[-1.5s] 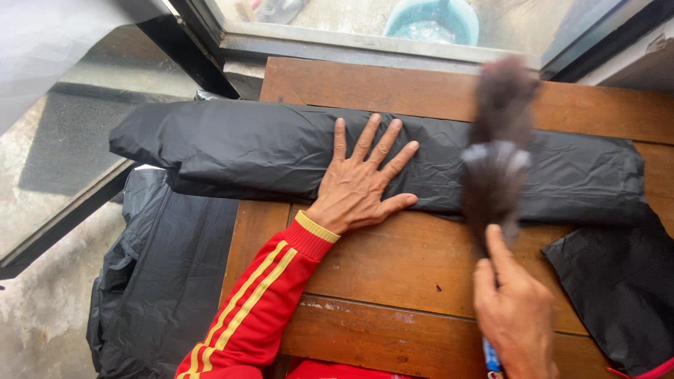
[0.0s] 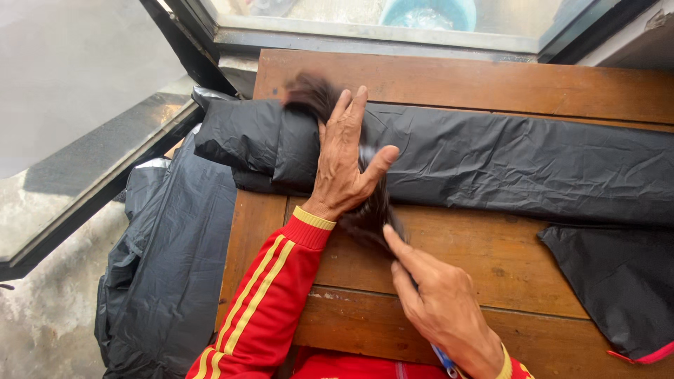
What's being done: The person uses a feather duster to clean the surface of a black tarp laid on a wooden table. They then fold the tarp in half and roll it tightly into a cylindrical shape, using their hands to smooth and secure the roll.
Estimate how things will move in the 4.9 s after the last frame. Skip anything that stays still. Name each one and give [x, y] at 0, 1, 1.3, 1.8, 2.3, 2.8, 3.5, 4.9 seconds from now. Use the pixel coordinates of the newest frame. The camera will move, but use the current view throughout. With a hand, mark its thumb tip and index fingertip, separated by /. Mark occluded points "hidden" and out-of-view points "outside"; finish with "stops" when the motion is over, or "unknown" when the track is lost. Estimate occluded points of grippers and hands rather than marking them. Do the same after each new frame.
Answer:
feather duster with blue handle: [369, 200] [404, 203] [408, 202] [249, 191] [376, 159] [460, 165] [455, 162] outside
left hand: [391, 152]/[361, 95] [441, 268]/[423, 227] [418, 217]/[404, 172] [254, 193]/[245, 198] [386, 180]/[380, 166] [460, 187]/[460, 136] [458, 215]/[458, 153] [453, 237]/[457, 171]
right hand: [400, 267]/[390, 226] [431, 140]/[435, 117] [436, 137]/[436, 118] [434, 142]/[436, 121] [459, 138]/[435, 116] [469, 152]/[477, 117] [452, 201]/[468, 152] outside

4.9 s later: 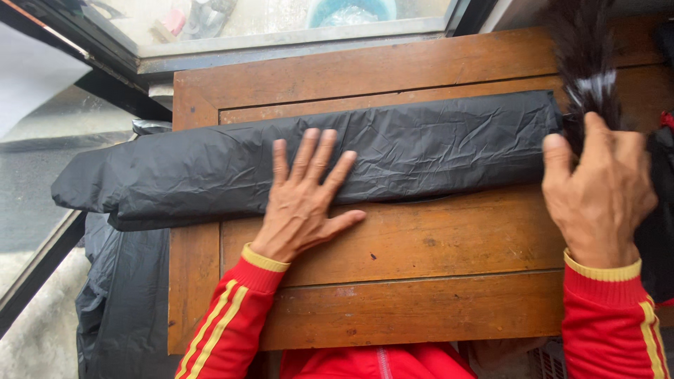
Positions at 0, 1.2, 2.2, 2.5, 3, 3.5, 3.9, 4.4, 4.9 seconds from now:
feather duster with blue handle: [592, 105] [591, 126] stops
folded black tarp with red patch: [321, 160] [334, 151] [293, 134] [316, 153] [324, 156] [324, 155] [323, 155] [293, 164] [294, 159]
left hand: [366, 216]/[354, 152] [318, 153]/[328, 120] [248, 149]/[252, 171] [278, 203]/[275, 184] [327, 131]/[313, 129] [290, 118]/[265, 129] [272, 116]/[251, 124] [339, 129]/[323, 133] [318, 118]/[313, 131]
right hand: [556, 138]/[588, 118] [495, 139]/[524, 88] [490, 138]/[482, 144] [432, 202]/[466, 149] [419, 119]/[437, 111] [423, 106]/[452, 107] [423, 107]/[459, 106] [379, 102]/[408, 102] [354, 156]/[356, 111]

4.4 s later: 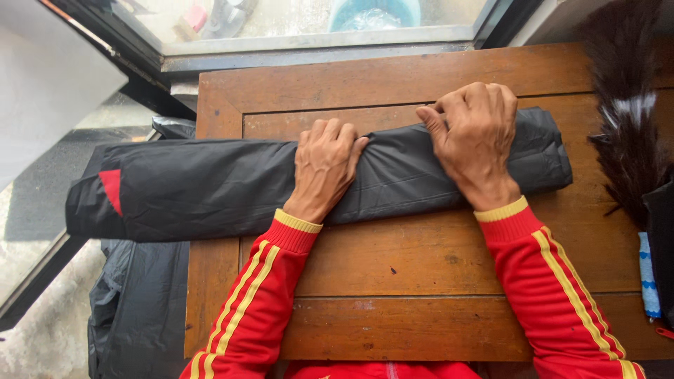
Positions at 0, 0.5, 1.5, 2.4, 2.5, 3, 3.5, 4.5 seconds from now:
folded black tarp with red patch: [326, 179] [325, 176] [411, 164] [408, 172] [404, 174] [374, 171] [347, 171] [356, 170]
left hand: [369, 141]/[352, 144] [348, 128]/[341, 141] [401, 129]/[397, 126] [324, 139]/[322, 124] [319, 140]/[316, 123] [258, 141]/[254, 113] [254, 138]/[242, 111] [229, 162]/[214, 129]
right hand: [413, 115]/[442, 115] [382, 168]/[387, 122] [436, 153]/[463, 109] [364, 177]/[382, 126] [354, 184]/[371, 135] [358, 179]/[373, 132] [309, 201]/[314, 149] [332, 198]/[334, 152]

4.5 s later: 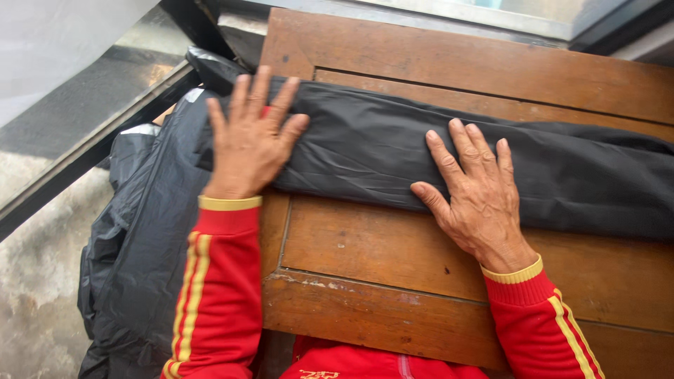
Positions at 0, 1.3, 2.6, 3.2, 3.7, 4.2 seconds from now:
folded black tarp with red patch: [453, 163] [456, 156] [433, 150] [435, 162] [440, 158] [443, 157]
left hand: [305, 122]/[294, 81] [433, 107]/[415, 108] [425, 111]/[411, 94] [423, 118]/[408, 108] [425, 118]/[448, 97] [480, 152]/[475, 105]
right hand: [416, 188]/[432, 137] [455, 180]/[474, 127] [524, 152]/[550, 123] [558, 125]/[589, 134] [556, 116]/[581, 109] [569, 136]/[585, 99]

